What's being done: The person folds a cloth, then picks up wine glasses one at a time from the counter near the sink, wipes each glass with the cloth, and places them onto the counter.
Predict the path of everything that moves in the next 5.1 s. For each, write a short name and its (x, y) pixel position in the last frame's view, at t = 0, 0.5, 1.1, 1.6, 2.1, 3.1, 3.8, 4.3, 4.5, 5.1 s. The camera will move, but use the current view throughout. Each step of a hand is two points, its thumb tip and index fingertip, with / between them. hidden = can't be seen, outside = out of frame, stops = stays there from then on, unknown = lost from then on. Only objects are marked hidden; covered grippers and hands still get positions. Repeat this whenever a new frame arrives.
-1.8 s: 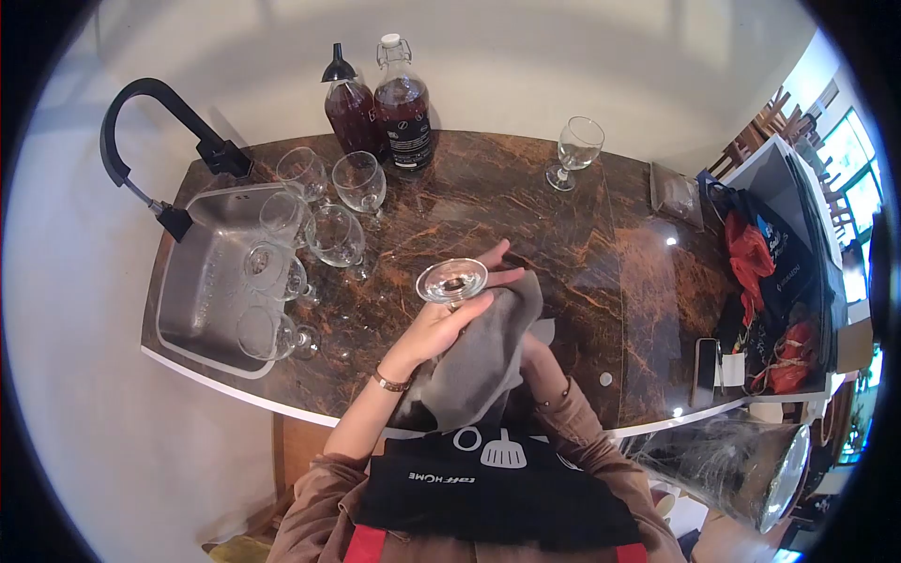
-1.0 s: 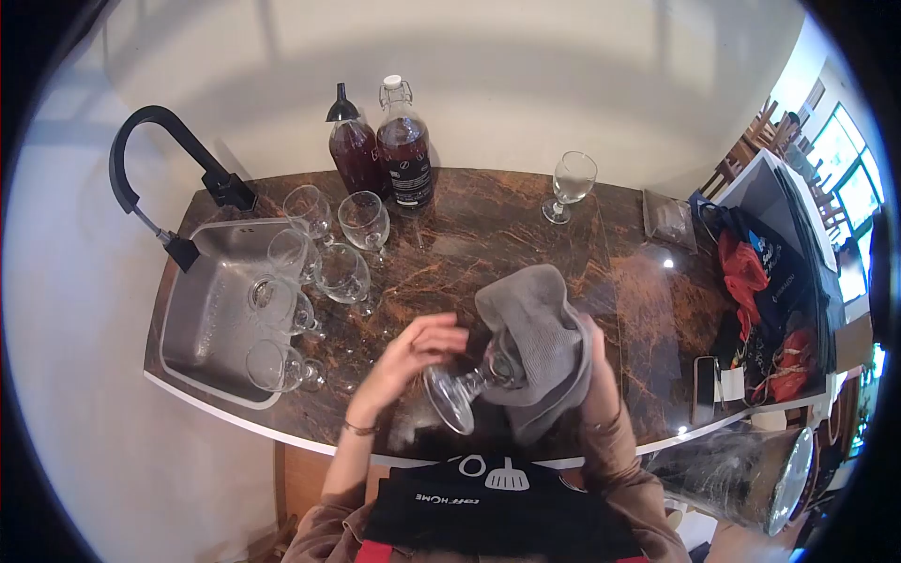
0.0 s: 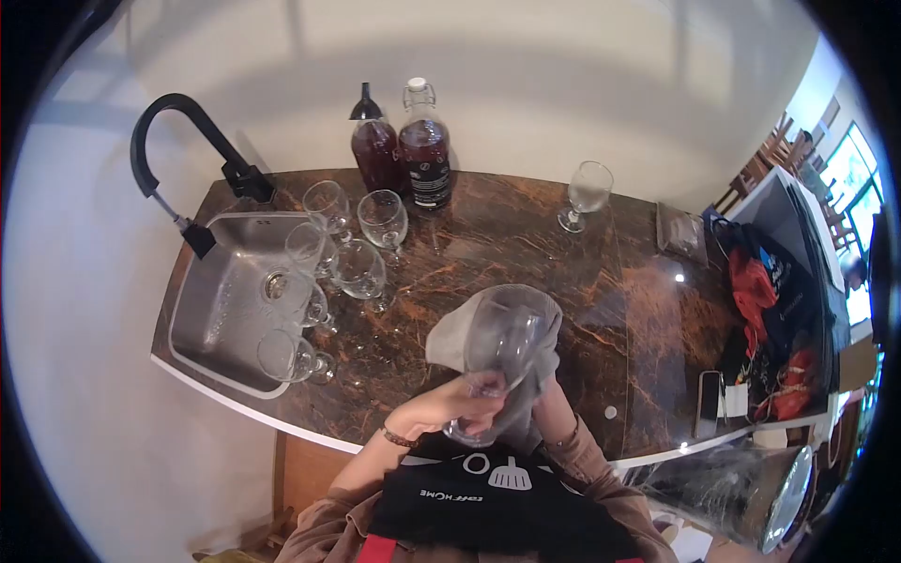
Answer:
gray cloth: (486, 352) (508, 311) (495, 384) (479, 419) (462, 422) (520, 388) (527, 383) (526, 392) (529, 388) (545, 386)
clear wine glass: (498, 352) (501, 366) (514, 367) (482, 385) (481, 376) (566, 234) (599, 234) (594, 240) stops
left hand: (502, 403)/(502, 394) (492, 410)/(509, 416) (488, 393)/(467, 346) (473, 388)/(465, 343) (485, 374)/(470, 331) (585, 246)/(567, 197) (618, 242)/(600, 200) (571, 270)/(519, 215) (425, 295)/(366, 284) (399, 284)/(351, 273)
right hand: (506, 327)/(496, 309) (514, 320)/(512, 292) (483, 395)/(499, 344) (485, 430)/(477, 394) (466, 426)/(458, 394) (524, 373)/(534, 360) (522, 373)/(530, 364) (530, 373)/(538, 367) (557, 371)/(543, 365) (612, 366)/(581, 348)

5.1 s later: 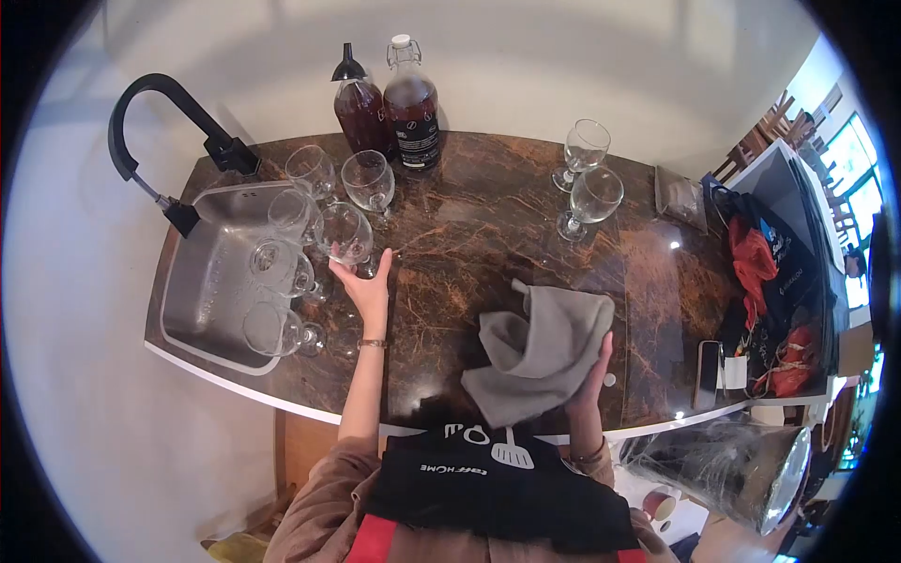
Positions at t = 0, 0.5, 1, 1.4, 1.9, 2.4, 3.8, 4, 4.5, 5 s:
gray cloth: (542, 352) (597, 358) (546, 367) (517, 380) (529, 389) (564, 336) (530, 371) (513, 388) (509, 370) (497, 373)
clear wine glass: (348, 238) (355, 260) (513, 348) (475, 308) (510, 323) (514, 335) (511, 327) (510, 333) (510, 319) (498, 318)
left hand: (387, 248)/(337, 239) (382, 261)/(350, 243) (528, 388)/(499, 301) (476, 323)/(484, 279) (529, 353)/(482, 284) (522, 387)/(518, 315) (504, 319)/(506, 289) (508, 346)/(525, 306) (513, 339)/(498, 282) (498, 302)/(489, 276)
right hand: (612, 332)/(579, 312) (670, 355)/(664, 335) (479, 390)/(486, 336) (520, 344)/(487, 336) (547, 350)/(538, 341) (518, 376)/(522, 339) (496, 389)/(493, 355) (522, 398)/(512, 337) (510, 384)/(505, 328) (502, 379)/(496, 328)

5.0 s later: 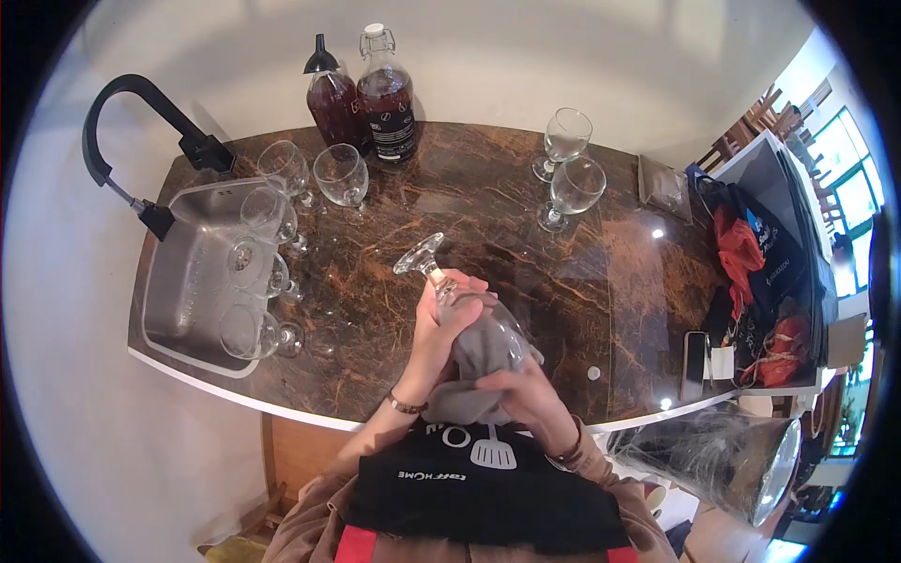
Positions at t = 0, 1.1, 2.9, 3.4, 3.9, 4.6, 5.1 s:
gray cloth: (476, 373) (490, 366) (500, 331) (513, 372) (527, 341) (547, 350) (533, 356)
clear wine glass: (476, 317) (464, 325) (494, 316) (512, 308) (532, 323) (471, 169) (503, 137)
left hand: (474, 300)/(466, 272) (474, 316)/(483, 294) (490, 368)/(501, 365) (492, 357)/(501, 363) (493, 385)/(497, 362) (492, 202)/(483, 193) (513, 155)/(508, 150)
right hand: (481, 379)/(474, 326) (477, 336)/(483, 301) (511, 314)/(491, 293) (515, 373)/(482, 353) (512, 392)/(522, 326) (552, 339)/(572, 312) (565, 336)/(540, 335)

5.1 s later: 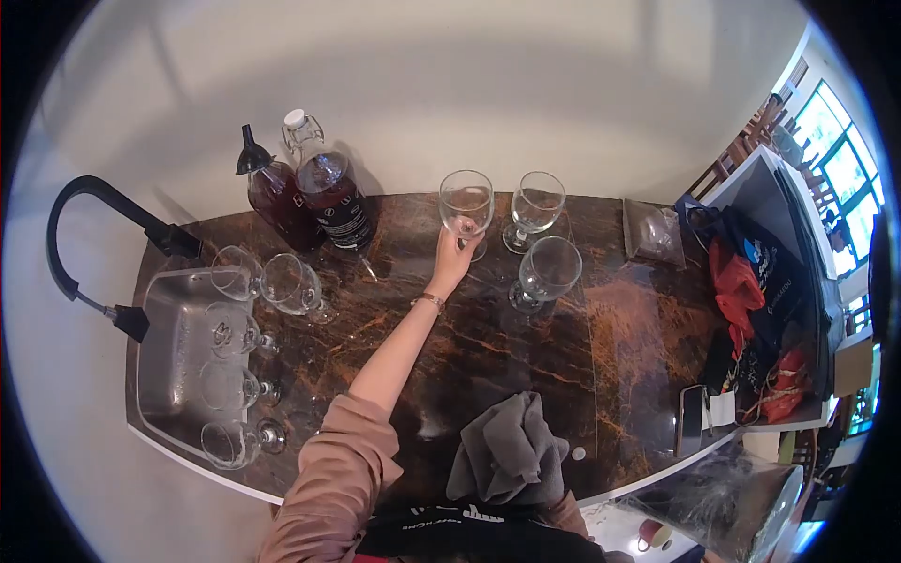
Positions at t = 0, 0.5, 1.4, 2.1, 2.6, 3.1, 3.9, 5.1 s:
gray cloth: (510, 450) (506, 452) (503, 460) (506, 466) (512, 480) (476, 534) (478, 505) (454, 500)
clear wine glass: (235, 443) (235, 443) (235, 443) (236, 438) (232, 443) (224, 482) (348, 469) (427, 432)
left hand: (478, 231)/(472, 225) (482, 231)/(475, 222) (249, 461)/(201, 472) (264, 432)/(233, 423) (258, 439)/(220, 428) (254, 488)/(205, 454) (398, 507)/(343, 417) (442, 470)/(440, 407)
right hand: (542, 430)/(517, 427) (536, 428)/(515, 422) (520, 438)/(507, 414) (562, 431)/(533, 415) (576, 465)/(578, 459) (552, 520)/(485, 500) (533, 483)/(500, 465) (452, 489)/(459, 456)

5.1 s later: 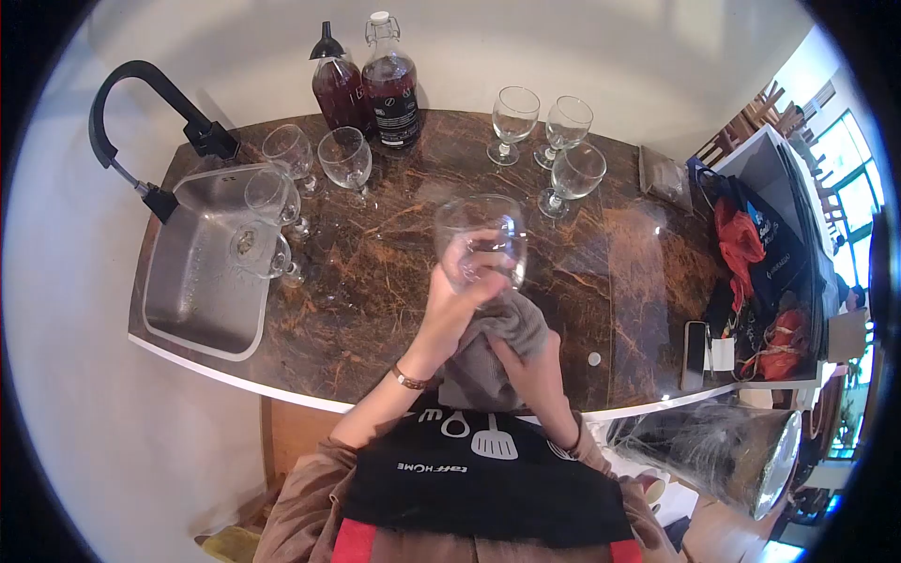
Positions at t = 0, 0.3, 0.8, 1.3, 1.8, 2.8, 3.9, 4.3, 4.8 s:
gray cloth: (493, 352) (533, 357) (546, 311) (546, 331) (469, 346) (563, 328) (533, 334) (534, 337) (532, 353)
clear wine glass: (481, 256) (465, 265) (515, 282) (515, 306) (527, 325) (465, 300) (447, 292) (479, 307) (474, 335)
left hand: (500, 279)/(495, 234) (444, 242)/(486, 241) (518, 352)/(498, 267) (506, 357)/(515, 291) (509, 384)/(506, 397) (453, 347)/(435, 340) (445, 338)/(423, 334) (450, 338)/(436, 326) (419, 332)/(424, 312)
right hand: (493, 337)/(501, 302) (592, 324)/(585, 300) (495, 343)/(502, 296) (520, 342)/(519, 291) (508, 314)/(503, 276) (610, 295)/(602, 298) (569, 385)/(560, 366) (542, 337)/(538, 304) (505, 418)/(487, 331)

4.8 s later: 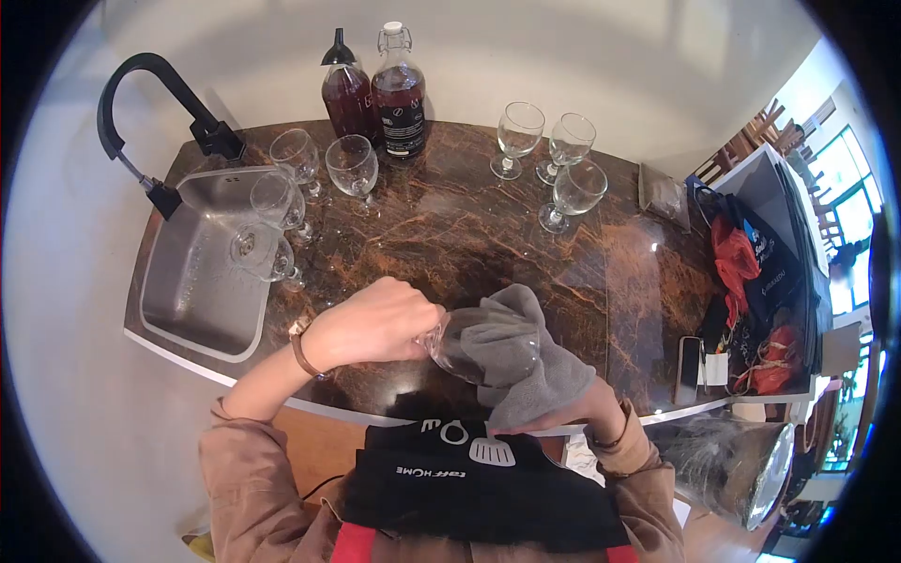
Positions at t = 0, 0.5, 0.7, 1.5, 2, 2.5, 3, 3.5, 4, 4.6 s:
gray cloth: (532, 363) (520, 362) (527, 351) (446, 383) (338, 384) (294, 391) (286, 406) (346, 400) (278, 407) (307, 397)
clear wine glass: (476, 345) (474, 358) (482, 334) (433, 307) (333, 323) (298, 339) (287, 362) (275, 355) (277, 359) (287, 353)
left hand: (423, 341)/(428, 322) (429, 334)/(436, 314) (430, 324)/(446, 300) (431, 309)/(440, 281) (329, 310)/(343, 281) (291, 342)/(306, 314) (289, 294)/(277, 324) (272, 324)/(271, 352) (251, 277)/(247, 313) (268, 280)/(272, 312)
right hand: (505, 426)/(489, 341) (472, 407)/(456, 372) (490, 399)/(477, 368) (433, 374)/(433, 344) (325, 368)/(338, 338) (303, 383)/(316, 350) (339, 402)/(328, 377) (301, 383)/(309, 368) (325, 407)/(309, 367) (291, 378)/(304, 365)

